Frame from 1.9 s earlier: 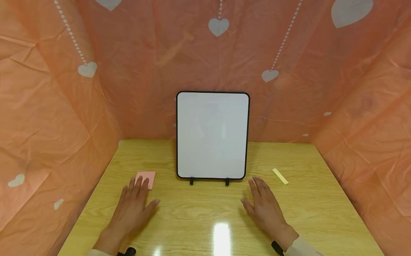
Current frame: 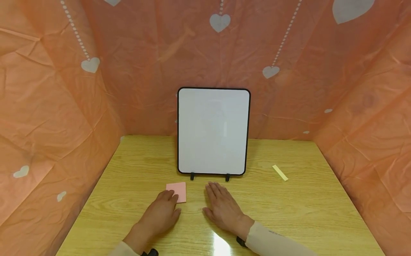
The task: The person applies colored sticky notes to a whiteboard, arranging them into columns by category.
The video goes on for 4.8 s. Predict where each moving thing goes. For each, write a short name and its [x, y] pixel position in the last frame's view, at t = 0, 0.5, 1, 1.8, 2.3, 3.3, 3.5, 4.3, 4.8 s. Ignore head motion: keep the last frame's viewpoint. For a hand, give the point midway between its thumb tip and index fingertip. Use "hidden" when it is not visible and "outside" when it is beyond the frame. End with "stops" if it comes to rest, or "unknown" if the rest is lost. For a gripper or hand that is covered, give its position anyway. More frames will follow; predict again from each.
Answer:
pink sticky note pad: [176, 192] [200, 197] [210, 201] stops
left hand: [176, 204] [198, 210] [204, 212] [201, 214] stops
right hand: [202, 197] [205, 203] [215, 208] unknown

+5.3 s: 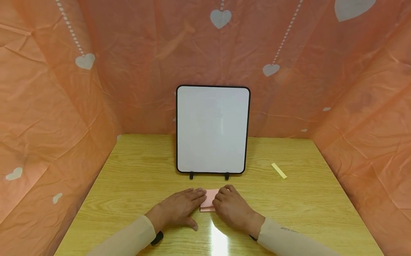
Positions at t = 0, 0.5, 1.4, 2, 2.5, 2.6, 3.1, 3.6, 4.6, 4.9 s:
pink sticky note: [210, 198] [210, 198] [209, 196] [208, 194] [207, 194] [207, 194] [207, 193] [207, 192] [207, 189] [207, 188]
left hand: [200, 213] [200, 213] [200, 212] [195, 205] [200, 217] stops
right hand: [213, 207] [213, 205] [210, 202] [211, 200] [210, 197] [210, 197] [210, 198] [211, 191] [213, 188] [213, 186]

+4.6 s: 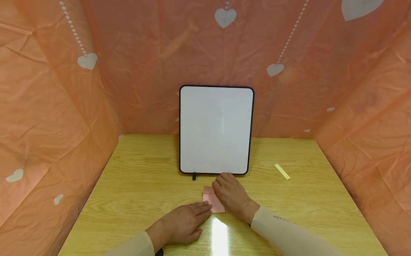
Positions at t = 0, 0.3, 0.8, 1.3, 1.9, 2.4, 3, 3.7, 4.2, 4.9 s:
pink sticky note: [211, 190] [211, 189] [212, 186] [213, 166] [210, 132] [205, 124] [204, 123] [202, 123] [202, 125] [202, 128]
right hand: [216, 189] [216, 187] [217, 184] [218, 169] [213, 135] [208, 128] [206, 128] [204, 128] [204, 130] [199, 133]

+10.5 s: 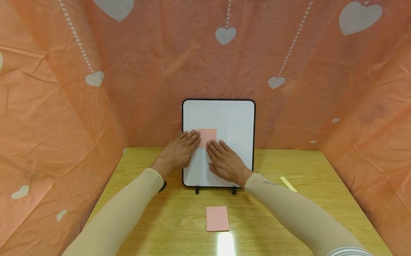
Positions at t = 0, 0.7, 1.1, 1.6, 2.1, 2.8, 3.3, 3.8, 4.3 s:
left hand: [195, 145] [198, 143] [196, 142] [198, 141] [195, 143] [196, 150] [196, 151] [193, 157] [198, 178]
right hand: [206, 155] [204, 140] [211, 142] [211, 143] [206, 141] unknown

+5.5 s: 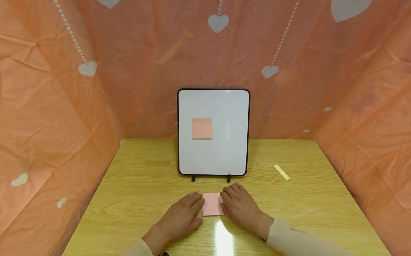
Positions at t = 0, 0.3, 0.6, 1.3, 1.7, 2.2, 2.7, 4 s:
right hand: [220, 201] [217, 207] [215, 212] [216, 212] [215, 212] [215, 212] [216, 211] [213, 209]

